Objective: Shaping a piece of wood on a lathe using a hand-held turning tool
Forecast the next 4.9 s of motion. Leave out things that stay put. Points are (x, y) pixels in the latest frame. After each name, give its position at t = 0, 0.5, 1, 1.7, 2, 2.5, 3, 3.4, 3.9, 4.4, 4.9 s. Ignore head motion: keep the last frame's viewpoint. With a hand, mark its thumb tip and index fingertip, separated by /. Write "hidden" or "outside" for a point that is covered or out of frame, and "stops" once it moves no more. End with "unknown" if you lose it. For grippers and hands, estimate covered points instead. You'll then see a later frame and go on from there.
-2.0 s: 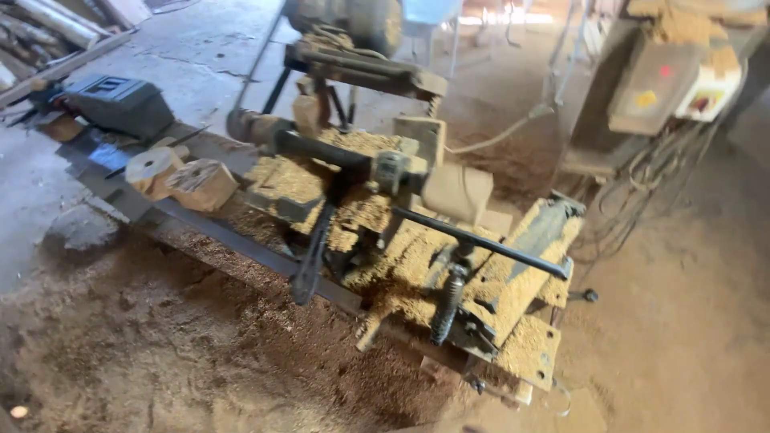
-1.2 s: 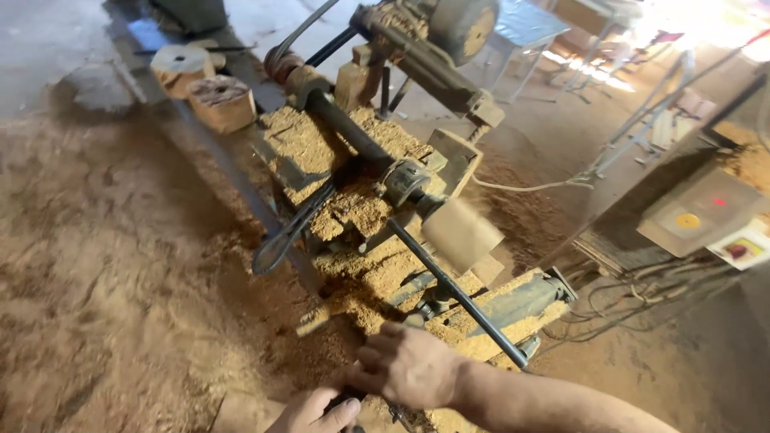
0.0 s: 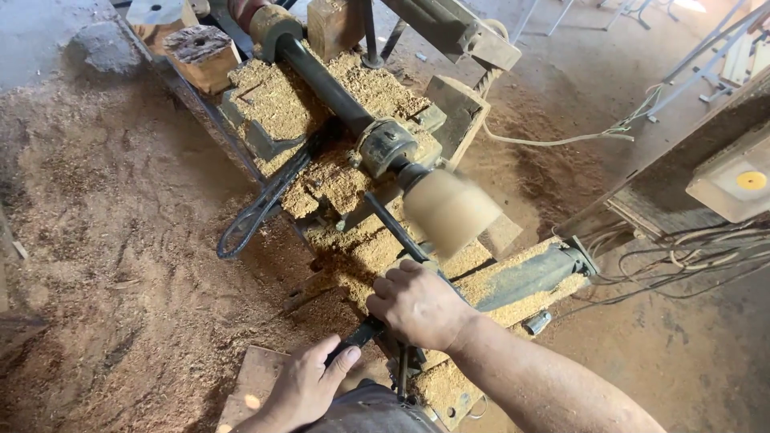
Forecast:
left hand: (355, 349)/(344, 347) (357, 349)/(342, 361) (356, 347)/(341, 347) (358, 347)/(342, 343) (360, 349)/(345, 341) (359, 348)/(344, 349) (358, 347)/(340, 335) (359, 346)/(342, 336) (361, 346)/(349, 342) (361, 347)/(350, 359) (362, 346)/(349, 362)
right hand: (378, 303)/(387, 309) (382, 308)/(389, 306) (384, 313)/(389, 305) (388, 312)/(390, 304) (393, 315)/(388, 304) stops

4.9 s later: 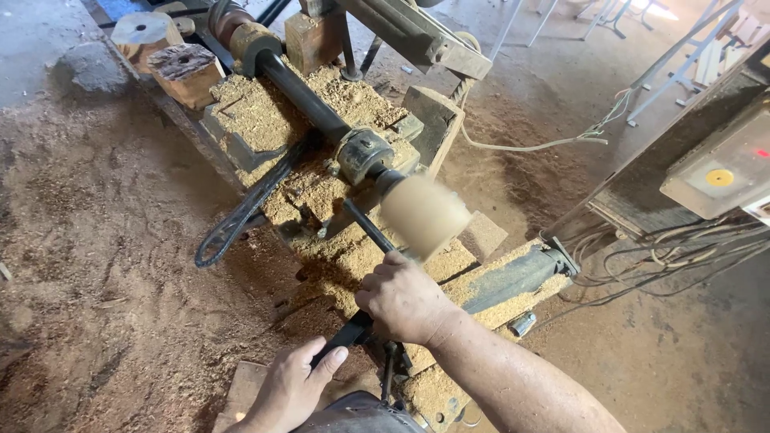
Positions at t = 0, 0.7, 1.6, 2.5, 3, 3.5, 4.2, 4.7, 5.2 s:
black flat turning chisel: (359, 325) (357, 325) (338, 346) (347, 322) stops
black hooked wrench with looped handle: (256, 196) (256, 196) (277, 173) (287, 163) stops
left hand: (343, 349)/(332, 366) (341, 347)/(327, 340) (219, 184)/(198, 191) (325, 350)/(314, 339) (328, 347)/(320, 346) (330, 347)/(320, 338) stops
right hand: (375, 316)/(373, 304) (371, 310)/(367, 311) (330, 321)/(354, 322) (366, 305)/(361, 306) (369, 314)/(368, 300) (374, 308)/(370, 300) (374, 311)/(373, 301) (363, 315)/(365, 301) (365, 315)/(364, 299)

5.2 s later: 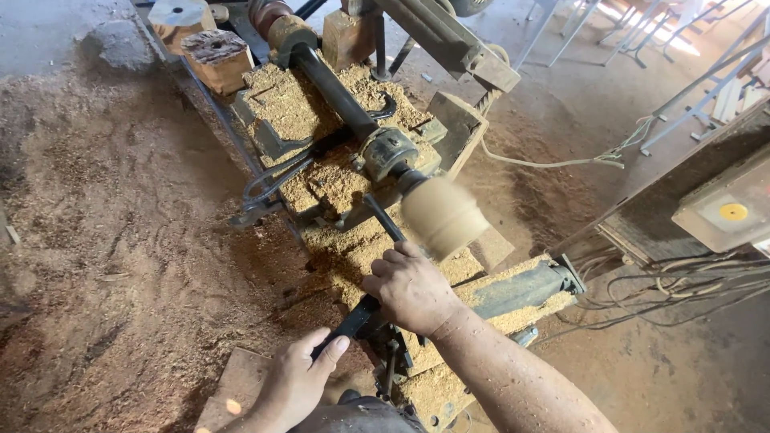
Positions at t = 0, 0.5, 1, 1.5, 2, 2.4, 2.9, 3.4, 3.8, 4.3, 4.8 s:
left hand: (344, 339)/(327, 326) (342, 335)/(325, 323) (342, 335)/(324, 319) (343, 330)/(326, 318) (343, 334)/(326, 322) (346, 345)/(331, 333) (345, 338)/(332, 327) (342, 340)/(329, 324) (344, 341)/(332, 326) (344, 335)/(341, 339) (341, 333)/(332, 320)
right hand: (376, 308)/(376, 292) (383, 296)/(378, 292) (384, 304)/(382, 294) (386, 305)/(385, 295) (386, 296)/(381, 293) (379, 305)/(372, 294) (381, 294)/(379, 293) (380, 287)/(378, 290) (367, 290)/(370, 288) (380, 285)/(374, 284) (385, 284)/(378, 289)

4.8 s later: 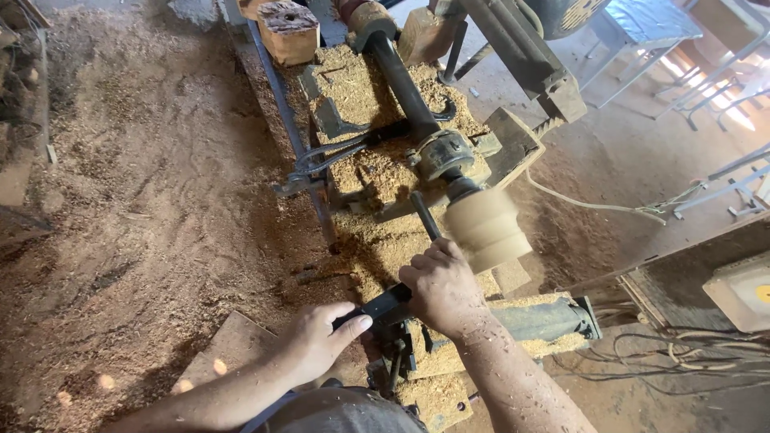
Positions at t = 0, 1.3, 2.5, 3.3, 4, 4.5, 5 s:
left hand: (366, 320)/(355, 306) (368, 316)/(355, 300) (363, 316)/(355, 304) (364, 307)/(351, 292) stops
right hand: (417, 283)/(410, 286) (401, 288)/(412, 290) (407, 269)/(399, 270) (413, 270)/(408, 272) (414, 276)/(412, 280) (393, 293)/(410, 284) (400, 287)/(408, 282)

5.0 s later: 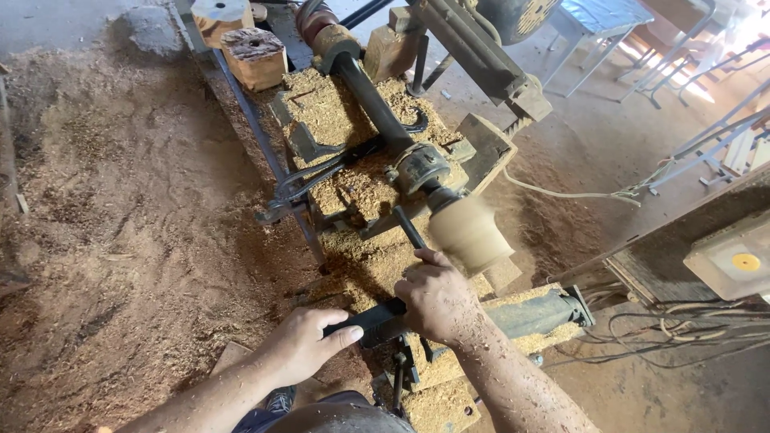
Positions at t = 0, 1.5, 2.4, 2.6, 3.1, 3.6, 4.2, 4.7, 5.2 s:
black flat turning chisel: (384, 313) (379, 310) (380, 308) (381, 307) (377, 309) (373, 306) (374, 302) stops
right hand: (393, 303)/(400, 298) (392, 280)/(390, 287) (401, 284)/(400, 288) (399, 282)/(398, 286) (393, 287)/(392, 289) (392, 278)/(385, 280) (392, 276)/(388, 278) (437, 241)/(432, 242) (413, 267)/(411, 266)

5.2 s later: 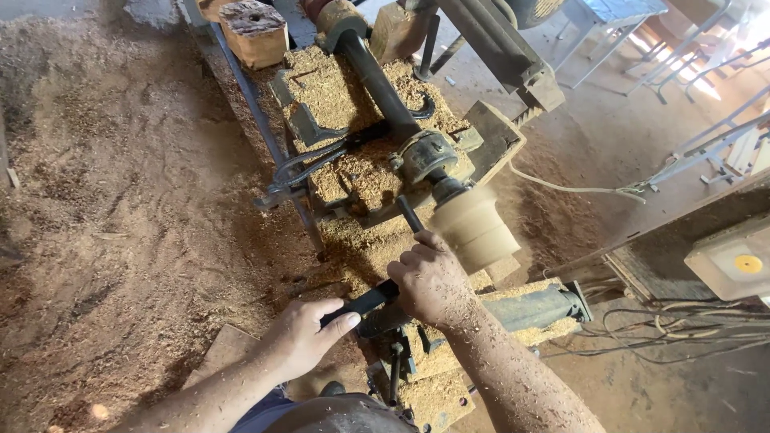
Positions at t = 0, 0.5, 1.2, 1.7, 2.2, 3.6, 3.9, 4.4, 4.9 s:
black flat turning chisel: (377, 296) (381, 302) (384, 304) (379, 299) (364, 286) (361, 280) stops
left hand: (356, 316)/(342, 299) (357, 321)/(343, 303) (359, 321)/(346, 302) (354, 321)/(342, 302) (342, 306)/(335, 297) stops
right hand: (415, 262)/(412, 261) (397, 294)/(403, 291) (412, 295)/(407, 296) (396, 289)/(395, 291) (385, 242)/(394, 246) (371, 252)/(377, 259) (374, 257)/(377, 260) (372, 251)/(376, 256) (359, 257)/(376, 255)

